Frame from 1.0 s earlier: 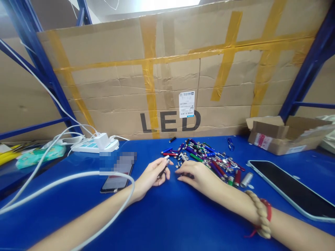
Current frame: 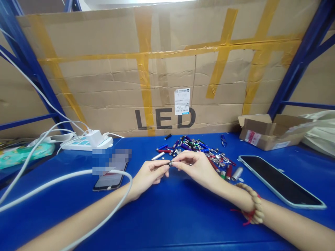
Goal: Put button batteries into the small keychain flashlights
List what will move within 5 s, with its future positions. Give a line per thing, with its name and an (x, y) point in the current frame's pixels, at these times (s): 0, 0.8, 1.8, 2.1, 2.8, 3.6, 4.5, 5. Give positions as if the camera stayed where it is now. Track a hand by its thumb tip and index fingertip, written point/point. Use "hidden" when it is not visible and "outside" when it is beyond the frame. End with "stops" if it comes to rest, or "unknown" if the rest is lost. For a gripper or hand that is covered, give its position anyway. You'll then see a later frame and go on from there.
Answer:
black keychain flashlight: (167, 165) (170, 177) (158, 164) (157, 164) (157, 164) (153, 167) (155, 164) (158, 168)
black end cap with carabiner: hidden hidden (176, 164) (176, 164) (175, 168) (180, 167) (172, 173) (175, 174)
left hand: (173, 165)/(173, 171) (174, 177)/(177, 183) (164, 154)/(165, 161) (162, 152)/(163, 160) (161, 152)/(163, 161) (158, 149)/(159, 166) (169, 161)/(158, 166) (169, 165)/(159, 171)
right hand: (172, 163)/(172, 164) (173, 177)/(179, 190) (179, 163)/(178, 163) (179, 162)/(180, 163) (178, 162)/(177, 164) (180, 167)/(180, 168) (169, 176)/(169, 174) (169, 175)/(176, 182)

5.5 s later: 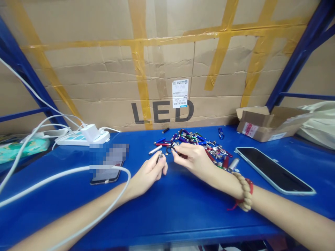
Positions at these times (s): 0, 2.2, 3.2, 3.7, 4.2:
black keychain flashlight: (159, 158) hidden (227, 132) (223, 132) (223, 132)
left hand: (167, 156)/(165, 169) (165, 156)/(162, 153) (166, 157)/(163, 154) (163, 156)/(160, 152) (158, 156)/(161, 153)

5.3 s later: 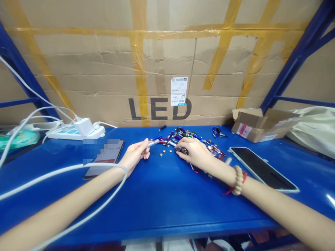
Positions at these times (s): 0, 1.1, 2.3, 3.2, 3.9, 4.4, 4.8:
silver keychain flashlight: (152, 144) (145, 142) (157, 156) (149, 145) (151, 149) stops
button battery: hidden (173, 153) (162, 155) hidden hidden hidden hidden
left hand: (151, 138)/(154, 145) (151, 140)/(153, 143) (164, 159)/(167, 159) (155, 146)/(157, 148) (159, 150)/(159, 151) stops
right hand: (178, 150)/(176, 149) (173, 154)/(172, 154) (169, 158)/(164, 158) (167, 162)/(161, 152) (167, 163)/(163, 160) (167, 162)/(167, 160) (167, 162)/(167, 162)

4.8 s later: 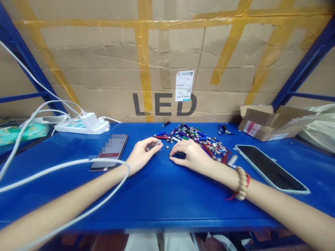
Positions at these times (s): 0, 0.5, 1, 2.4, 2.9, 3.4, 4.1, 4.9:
silver keychain flashlight: (155, 144) (155, 145) (158, 145) (158, 147) (155, 145) (156, 146) (159, 147) (161, 152)
button battery: (170, 155) (170, 155) (169, 150) (164, 145) hidden hidden hidden hidden
left hand: (163, 145)/(162, 147) (163, 145)/(162, 147) (165, 146)/(166, 148) (166, 148)/(167, 150) (164, 143)/(162, 149) (165, 145)/(164, 151) (167, 148)/(166, 151) (168, 155)/(168, 157)
right hand: (171, 158)/(170, 157) (171, 157)/(171, 157) (172, 152)/(171, 152) (171, 156)/(165, 145) (169, 159)/(166, 147) (171, 154)/(169, 152) (171, 155)/(172, 154) (172, 156)/(165, 154)

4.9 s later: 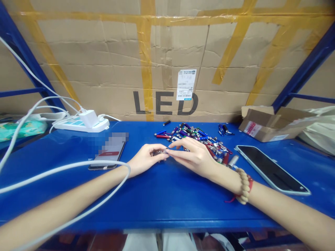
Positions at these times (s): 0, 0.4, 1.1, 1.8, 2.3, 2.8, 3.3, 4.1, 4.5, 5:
silver keychain flashlight: (162, 151) (163, 150) (161, 146) (162, 146) (162, 151) (165, 155) (169, 162) (167, 155) (159, 148) (160, 149)
silver end cap: hidden hidden hidden (181, 144) (176, 143) (171, 152) (173, 161) (173, 153) hidden hidden
left hand: (169, 155)/(170, 156) (170, 153)/(169, 155) (169, 145)/(169, 152) (169, 147)/(170, 153) (170, 152)/(170, 154) (170, 157)/(170, 159) (170, 163)/(168, 166) (169, 156)/(167, 158) (164, 147)/(159, 155) (166, 149)/(162, 156)
right hand: (174, 155)/(167, 153) (176, 151)/(172, 148) (185, 150)/(187, 149) (184, 144)/(180, 143) (177, 144)/(170, 140) (173, 152)/(171, 151) (175, 160)/(178, 167) (175, 150)/(179, 162) (193, 139)/(200, 147) (188, 141)/(178, 135)

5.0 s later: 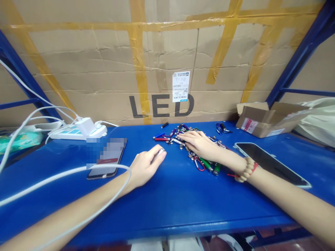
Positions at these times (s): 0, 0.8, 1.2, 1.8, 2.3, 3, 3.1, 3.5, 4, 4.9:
silver keychain flashlight: (159, 153) (158, 152) (154, 147) (154, 148) (164, 154) (167, 163) (169, 164) (170, 165) (156, 146) (153, 144)
left hand: (165, 152)/(162, 160) (164, 149)/(162, 159) (158, 141)/(158, 151) (158, 141)/(159, 152) (169, 153)/(170, 161) (172, 164)/(172, 169) (172, 166)/(173, 171) (170, 166)/(174, 171) (161, 145)/(163, 152) (159, 141)/(161, 149)
right hand: (187, 142)/(176, 137) (188, 143)/(183, 141) (186, 143)/(184, 143) (185, 145)/(185, 144) (179, 143)/(177, 143) (173, 160)/(176, 163) (175, 163)/(179, 169) (172, 164)/(176, 175) (187, 134)/(192, 146) (175, 143)/(173, 132)

